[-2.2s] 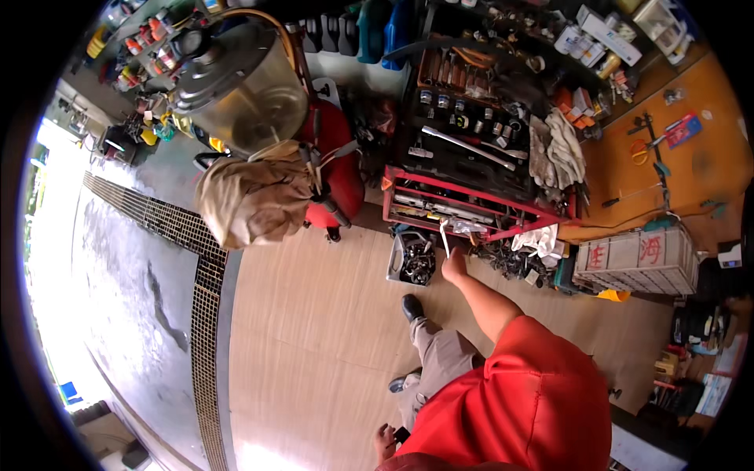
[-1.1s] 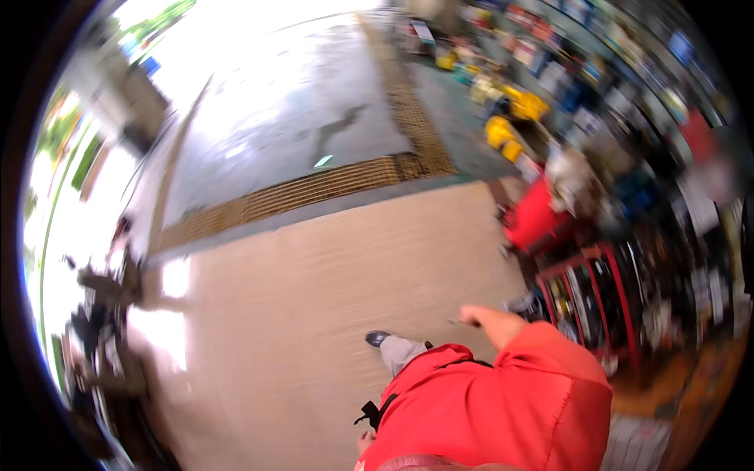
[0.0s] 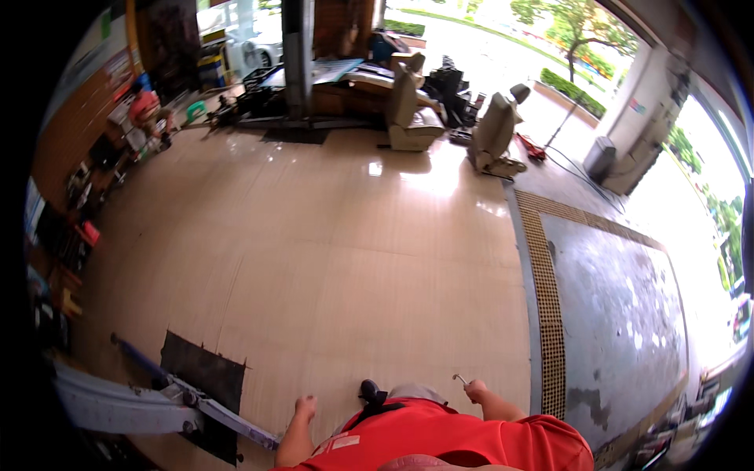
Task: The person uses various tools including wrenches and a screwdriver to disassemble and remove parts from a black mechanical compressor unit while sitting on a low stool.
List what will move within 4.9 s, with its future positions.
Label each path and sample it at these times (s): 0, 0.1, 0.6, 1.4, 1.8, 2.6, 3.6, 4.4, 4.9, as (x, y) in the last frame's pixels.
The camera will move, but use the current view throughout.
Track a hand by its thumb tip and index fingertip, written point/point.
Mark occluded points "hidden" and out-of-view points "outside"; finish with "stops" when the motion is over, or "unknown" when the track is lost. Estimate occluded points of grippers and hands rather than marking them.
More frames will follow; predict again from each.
L-shaped silver socket wrench: (462, 379) (455, 372) (405, 302) (292, 214) (276, 201) (227, 154) (204, 116) (202, 111) (201, 102)
left hand: (315, 397)/(314, 396) (308, 374)/(306, 370) (281, 382)/(284, 386) (205, 294)/(208, 298) (182, 227)/(183, 230) (158, 197)/(158, 199) (155, 160)/(156, 163) (158, 133)/(159, 136) (163, 125)/(163, 127)
right hand: (463, 387)/(465, 392) (457, 377)/(459, 383) (406, 303)/(407, 310) (295, 217)/(297, 221) (277, 202)/(278, 205) (228, 154)/(231, 155) (204, 116)/(205, 118) (202, 111)/(202, 112) (199, 102)/(200, 104)

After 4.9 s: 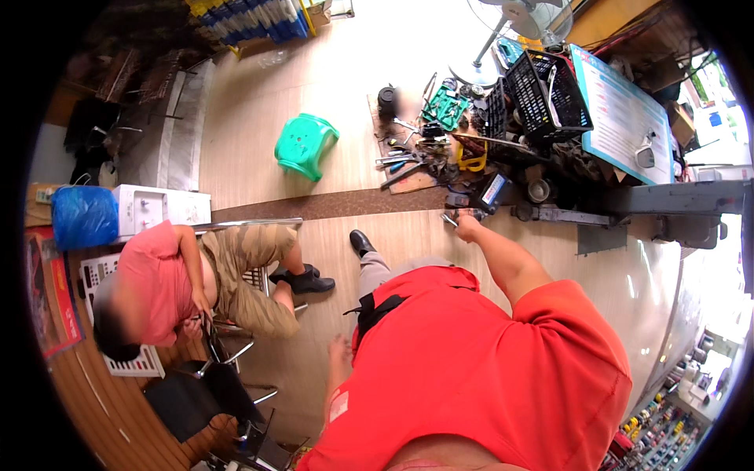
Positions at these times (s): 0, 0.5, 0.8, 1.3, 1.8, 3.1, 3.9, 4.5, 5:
L-shaped silver socket wrench: (451, 221) (432, 214) (412, 144) (378, 126) (319, 131) (405, 114) (380, 115) (391, 113) (391, 111)
green plastic stool: (305, 145) (305, 145) (305, 145) (305, 145) (305, 145) (312, 130) (323, 115) stops
left hand: (343, 336)/(343, 333) (274, 221)/(274, 220) (270, 189)/(269, 192) (285, 90)/(284, 94) (282, 51)/(278, 51) (295, 122)/(307, 135) (378, 99)/(387, 92) (385, 113)/(399, 97) (389, 111)/(403, 99)
right hand: (456, 230)/(456, 232) (436, 219)/(443, 221) (408, 149)/(412, 153) (371, 123)/(377, 135) (311, 123)/(311, 139) (397, 108)/(395, 112) (380, 113)/(380, 117) (389, 113)/(384, 115) (389, 110)/(386, 114)

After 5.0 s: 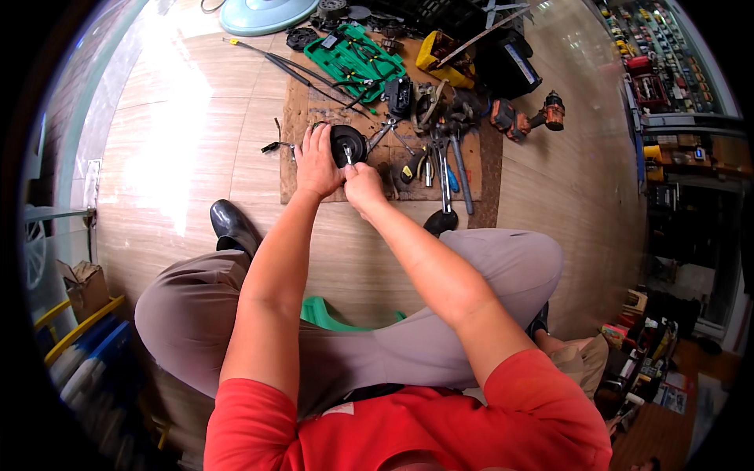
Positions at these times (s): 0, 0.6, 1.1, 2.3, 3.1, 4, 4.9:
L-shaped silver socket wrench: (350, 159) (349, 160) (356, 162) (351, 166) (353, 164) (385, 128) (365, 148)
left hand: (346, 163)/(327, 124) (347, 165)/(334, 127) (354, 166)/(338, 128) (354, 162)/(352, 130) (355, 156)/(349, 126) (355, 168)/(338, 127) (353, 163)/(344, 122)
right hand: (348, 162)/(349, 172) (349, 166)/(348, 184) (352, 169)/(360, 180) (364, 182)/(363, 178) (358, 190)/(364, 179) (352, 168)/(356, 161) (369, 157)/(371, 164)

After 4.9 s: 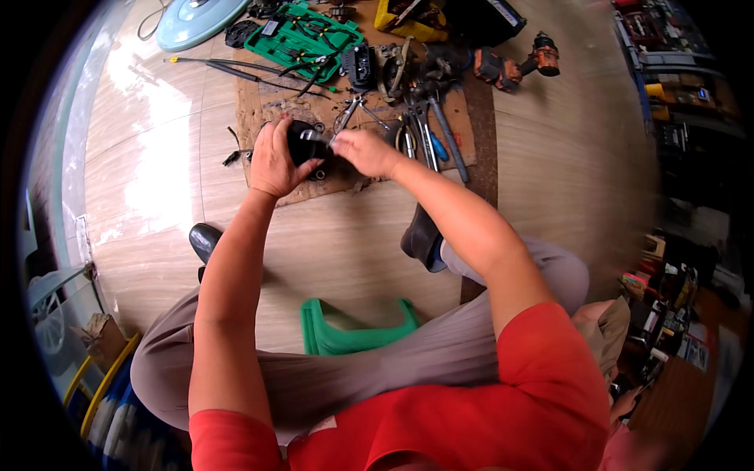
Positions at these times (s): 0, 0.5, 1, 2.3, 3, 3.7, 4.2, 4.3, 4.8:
L-shaped silver socket wrench: (322, 139) (315, 148) (320, 141) (341, 136) (327, 122) (333, 129) (196, 146) stops
black compressor unit: (298, 145) (301, 153) (304, 151) (293, 147) (280, 151) (273, 155) (277, 151) (275, 151) (274, 158)
long flat steel wrench: (423, 135) (423, 135) (423, 135) (419, 195) (412, 114) (420, 130) (414, 94) (400, 153) (397, 163)
left hand: (315, 157)/(292, 115) (316, 155)/(300, 117) (316, 145)/(310, 116) (315, 144)/(312, 128) (317, 139)/(312, 123) (311, 143)/(307, 126) (306, 145)/(309, 127) (308, 144)/(311, 125) (315, 138)/(317, 123)
right hand: (331, 146)/(337, 152) (320, 151)/(329, 154) (321, 143)/(332, 140) (412, 210)/(410, 200) (399, 252)/(407, 247) (379, 190)/(383, 192) (368, 106)/(379, 106) (366, 167)/(383, 153) (385, 181)/(388, 176)

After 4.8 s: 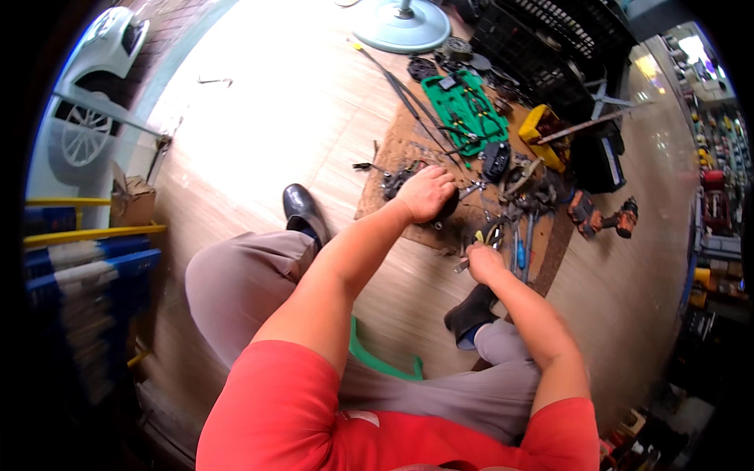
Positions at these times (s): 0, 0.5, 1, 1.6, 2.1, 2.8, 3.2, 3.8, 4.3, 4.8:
long flat steel wrench: (477, 250) (475, 217) (474, 214) (474, 218) (474, 218) (474, 218) (474, 218) (474, 218) hidden hidden
left hand: (445, 197)/(452, 186) (447, 200)/(452, 190) (445, 198)/(445, 179) (329, 229)/(315, 213) (344, 196)/(327, 188) (348, 202)/(333, 190) (346, 203)/(338, 183) (364, 253)/(352, 229) (348, 248)/(337, 240) (146, 314)/(150, 317)
right hand: (466, 259)/(470, 256) (464, 228)/(465, 228) (484, 209)/(487, 196) (476, 185)/(479, 181) (439, 201)/(444, 200) (435, 198)/(439, 196) (433, 198)/(439, 194) (397, 231)/(395, 210) (377, 310)/(382, 303) (193, 154)/(201, 166)

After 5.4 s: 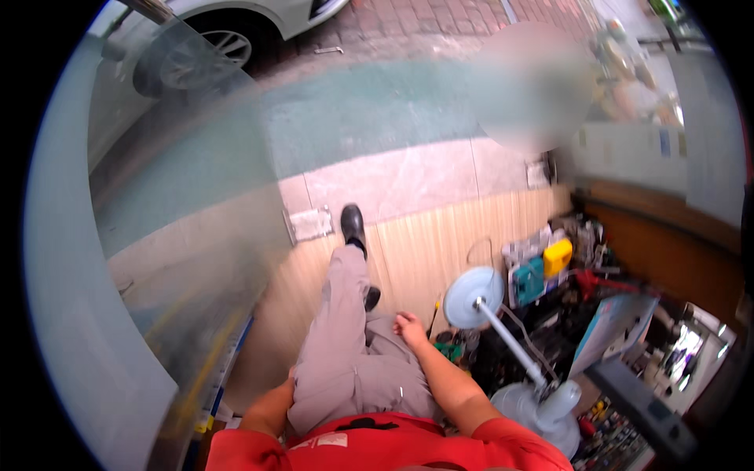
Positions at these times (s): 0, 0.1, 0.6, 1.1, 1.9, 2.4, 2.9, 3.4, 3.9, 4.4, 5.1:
L-shaped silver socket wrench: (329, 49) (329, 49) (329, 49) (329, 49) (332, 42) (403, 48) (363, 50) (356, 253) (367, 342) (364, 393) (376, 390)
left hand: (317, 335)/(313, 331) (319, 309)/(316, 306) (378, 280)/(373, 284) (408, 168)/(404, 178) (425, 49)/(413, 61) (410, 37)/(404, 48) (414, 96)/(416, 105) (427, 89)/(432, 103) (367, 281)/(367, 294) (335, 387)/(339, 377) (348, 409)/(350, 408)
right hand: (396, 312)/(394, 309) (419, 275)/(417, 273) (445, 149)/(443, 152) (475, 55)/(480, 57) (334, 46)/(329, 42) (405, 49)/(409, 46) (363, 49)/(364, 54) (363, 233)/(364, 229) (369, 323)/(364, 312) (363, 383)/(360, 378) (374, 388)/(372, 385)

